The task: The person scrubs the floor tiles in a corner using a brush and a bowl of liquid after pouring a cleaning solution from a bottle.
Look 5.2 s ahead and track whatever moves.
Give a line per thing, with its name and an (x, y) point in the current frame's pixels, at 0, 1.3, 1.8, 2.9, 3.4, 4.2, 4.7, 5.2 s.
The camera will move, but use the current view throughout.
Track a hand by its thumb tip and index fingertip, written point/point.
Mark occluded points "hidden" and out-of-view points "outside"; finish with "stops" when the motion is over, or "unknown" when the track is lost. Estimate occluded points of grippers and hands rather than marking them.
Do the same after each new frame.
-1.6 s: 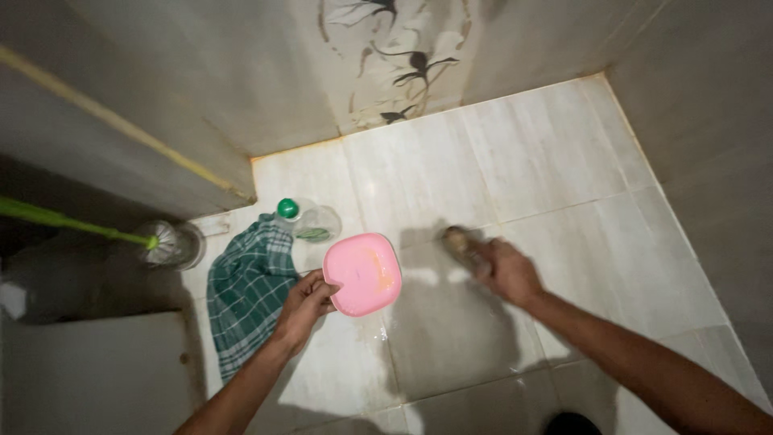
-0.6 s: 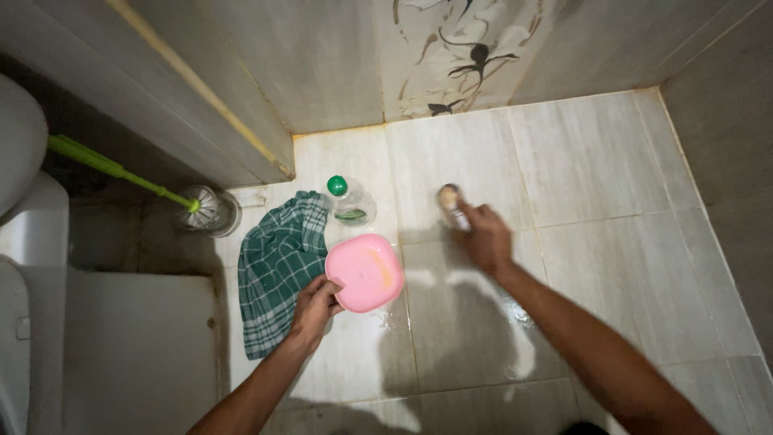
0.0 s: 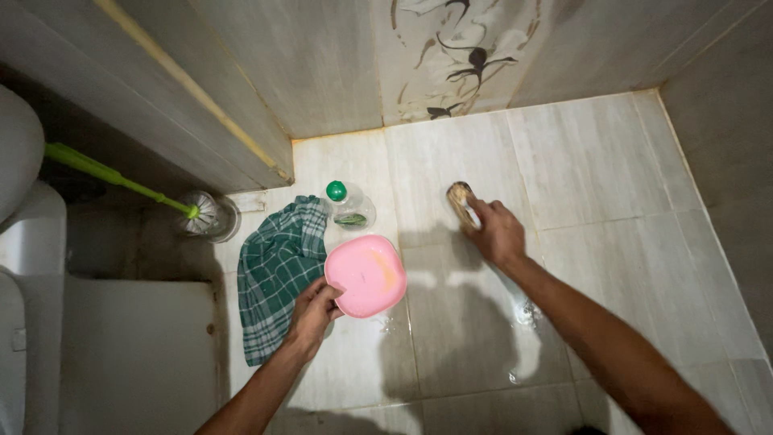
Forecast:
pink plastic bowl: (365, 275) (373, 271) (376, 273) (410, 256) (410, 242) (393, 208) (412, 202) (410, 203)
small scrub brush: (464, 205) (478, 243) (431, 251) (484, 256) (466, 190) (450, 183) (462, 227) (501, 176)
left hand: (338, 287)/(345, 278) (343, 284)/(350, 274) (345, 286)/(353, 274) (374, 266)/(382, 258) (378, 254)/(387, 244) (364, 219)/(371, 212) (378, 210)/(386, 204) (378, 210)/(384, 208)
right hand: (465, 230)/(469, 200) (480, 268)/(483, 238) (438, 274)/(437, 242) (481, 280)/(482, 245) (467, 213)/(473, 182) (449, 206)/(462, 182) (458, 246)/(462, 219) (490, 204)/(508, 176)

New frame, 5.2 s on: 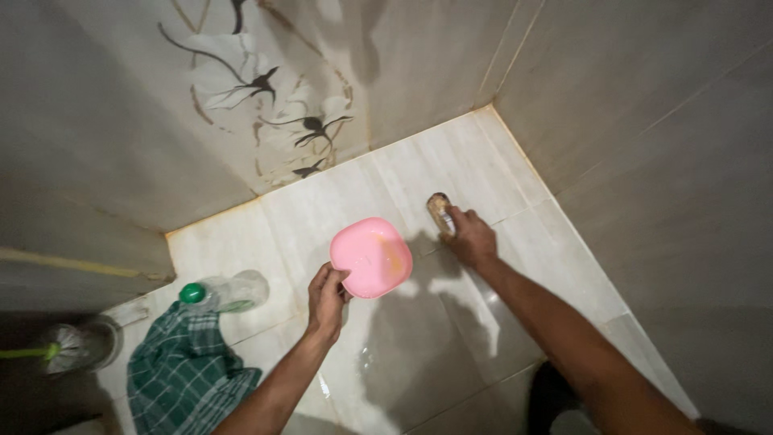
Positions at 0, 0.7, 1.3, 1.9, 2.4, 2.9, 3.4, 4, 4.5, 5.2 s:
pink plastic bowl: (371, 257) (384, 254) (397, 253) (402, 253) (385, 257) (381, 263) (387, 270) (397, 276) (395, 264) (393, 276)
small scrub brush: (442, 214) (462, 213) (457, 235) (441, 242) (478, 202) (481, 238) (460, 225) (498, 189) (509, 198) (499, 189)
left hand: (344, 272)/(349, 268) (358, 269)/(363, 265) (367, 267)/(374, 263) (372, 266)/(378, 261) (357, 272)/(364, 266) (355, 278)/(360, 270) (359, 283)/(365, 277) (368, 287)/(377, 282) (365, 278)/(373, 271) (361, 293)/(371, 284)
right hand: (441, 239)/(448, 212) (466, 238)/(474, 219) (466, 260)/(460, 228) (436, 255)/(445, 236) (479, 230)/(484, 204) (489, 267)/(484, 235) (467, 249)/(466, 221) (492, 210)/(505, 181) (505, 222)/(516, 196) (499, 211)/(504, 184)

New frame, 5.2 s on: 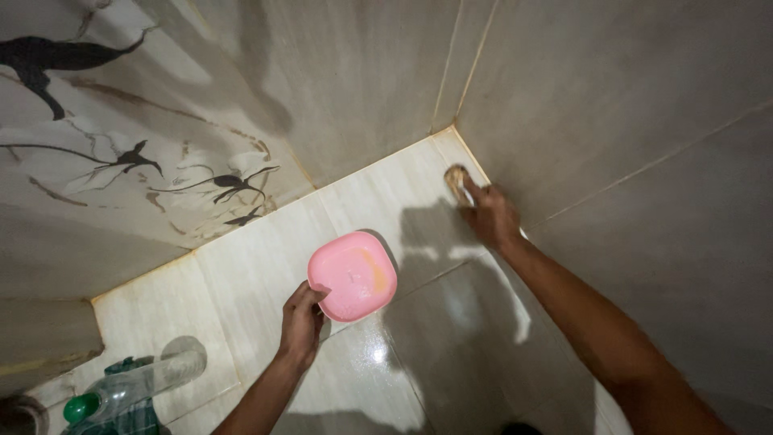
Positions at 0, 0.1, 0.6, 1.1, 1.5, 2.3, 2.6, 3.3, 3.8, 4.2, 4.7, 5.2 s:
pink plastic bowl: (353, 275) (350, 277) (326, 276) (337, 271) (339, 265) (344, 263) (348, 258) (345, 259) (343, 256) (344, 257) (343, 257) (360, 257)
small scrub brush: (460, 186) (455, 168) (422, 180) (399, 192) (452, 151) (429, 154) (415, 195) (405, 211) (387, 218) (425, 190) (413, 227) (406, 251)
left hand: (320, 293)/(330, 284) (320, 293)/(328, 290) (295, 299)/(305, 289) (311, 290)/(318, 282) (315, 285)/(321, 277) (317, 281)/(325, 274) (322, 277)/(329, 269) (319, 278)/(326, 272) (318, 275)/(324, 269) (318, 275)/(325, 266) (316, 274)/(323, 267) (331, 271)/(340, 263)
right hand: (460, 208)/(466, 181) (450, 190)/(459, 161) (429, 203)/(422, 176) (409, 212)/(405, 187) (451, 175)/(455, 144) (428, 176)/(435, 146) (424, 213)/(416, 186) (416, 226)/(411, 202) (400, 236)/(406, 222) (431, 208)/(429, 182) (427, 246)/(421, 236) (408, 265)/(405, 246)

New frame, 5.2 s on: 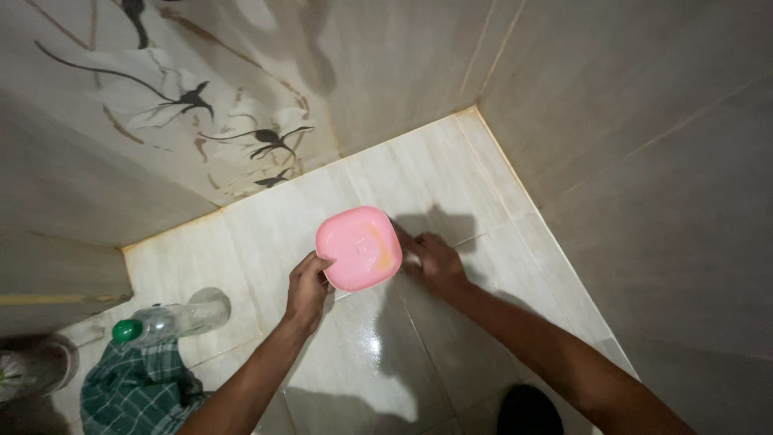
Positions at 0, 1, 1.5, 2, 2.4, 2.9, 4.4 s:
pink plastic bowl: (359, 248) (368, 260) (389, 267) (385, 273) (385, 277) (386, 285) (373, 288)
small scrub brush: (407, 243) (430, 276) (445, 235) (501, 237) (476, 255) (469, 242) (464, 217)
left hand: (328, 261)/(339, 254) (338, 269)/(348, 265) (354, 274)/(366, 268) (353, 282)/(363, 278) (350, 285)/(362, 282) (353, 290)/(366, 285) (339, 299)/(351, 288)
right hand: (409, 257)/(406, 238) (436, 301)/(432, 269) (453, 258)/(463, 232) (496, 260)/(509, 236) (477, 280)/(481, 252) (474, 266)/(481, 241) (464, 244)/(471, 215)

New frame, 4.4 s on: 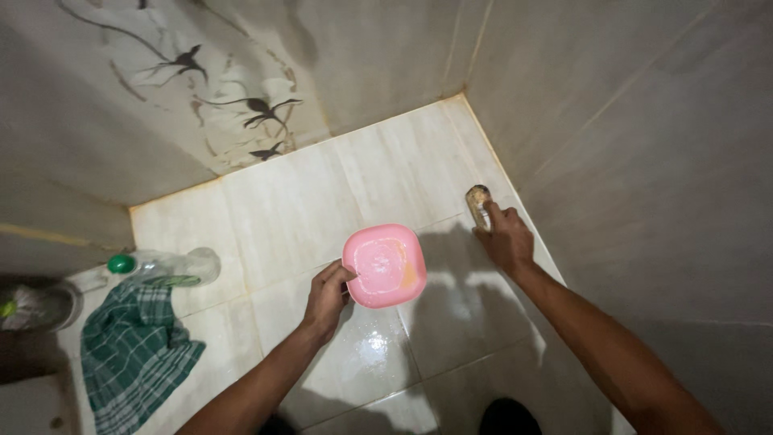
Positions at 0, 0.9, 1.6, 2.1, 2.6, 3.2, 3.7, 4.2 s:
pink plastic bowl: (384, 266) (385, 261) (383, 256) (382, 256) (362, 251) (358, 249) (364, 251) (365, 251)
small scrub brush: (481, 208) (490, 202) (470, 220) (440, 266) (460, 222) (464, 250) (425, 272) (421, 239)
left hand: (351, 272)/(362, 264) (354, 266)/(366, 258) (349, 266)/(362, 256) (349, 266)/(361, 260) (328, 262)/(340, 255) (328, 263)/(337, 258) (332, 264)/(343, 259) (334, 265)/(344, 261)
right hand: (477, 235)/(488, 206) (486, 227)/(498, 202) (475, 247)/(477, 218) (444, 285)/(437, 252) (463, 241)/(467, 214) (469, 274)/(466, 243) (437, 299)/(423, 269) (430, 256)/(429, 229)

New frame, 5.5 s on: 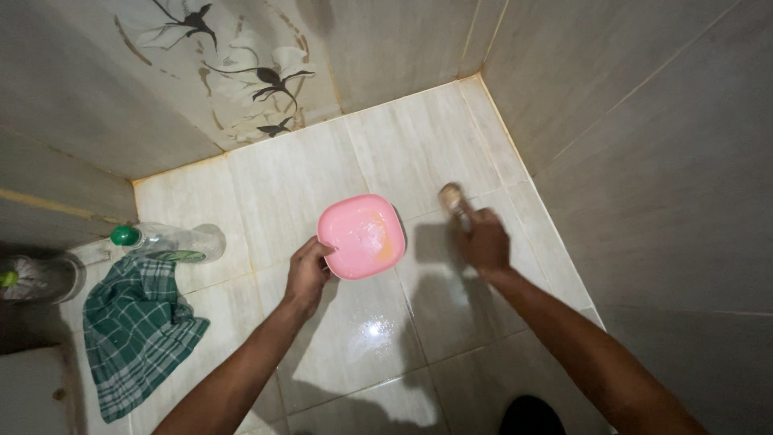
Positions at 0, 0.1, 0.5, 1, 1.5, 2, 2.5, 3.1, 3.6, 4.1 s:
pink plastic bowl: (361, 236) (360, 236) (354, 232) (353, 235) (331, 245) (336, 245) (350, 263) (364, 282) (345, 296) (321, 320)
small scrub brush: (457, 205) (440, 232) (483, 214) (426, 272) (404, 243) (451, 219) (452, 243) (424, 253) (426, 215) (397, 262)
left hand: (329, 249)/(339, 244) (326, 248)/(337, 244) (323, 247)/(333, 241) (321, 249)/(330, 244) (300, 261)/(310, 252) (308, 263)/(318, 254) (322, 283)/(330, 276) (337, 303)/(343, 292) (321, 320)/(325, 304) (298, 349)/(304, 333)
right hand: (458, 220)/(467, 198) (449, 250)/(454, 226) (484, 242)/(488, 216) (441, 295)/(427, 264) (413, 259)/(415, 233) (453, 244)/(454, 215) (469, 268)/(453, 239) (444, 265)/(430, 241) (436, 231)/(428, 210) (414, 278)/(401, 262)

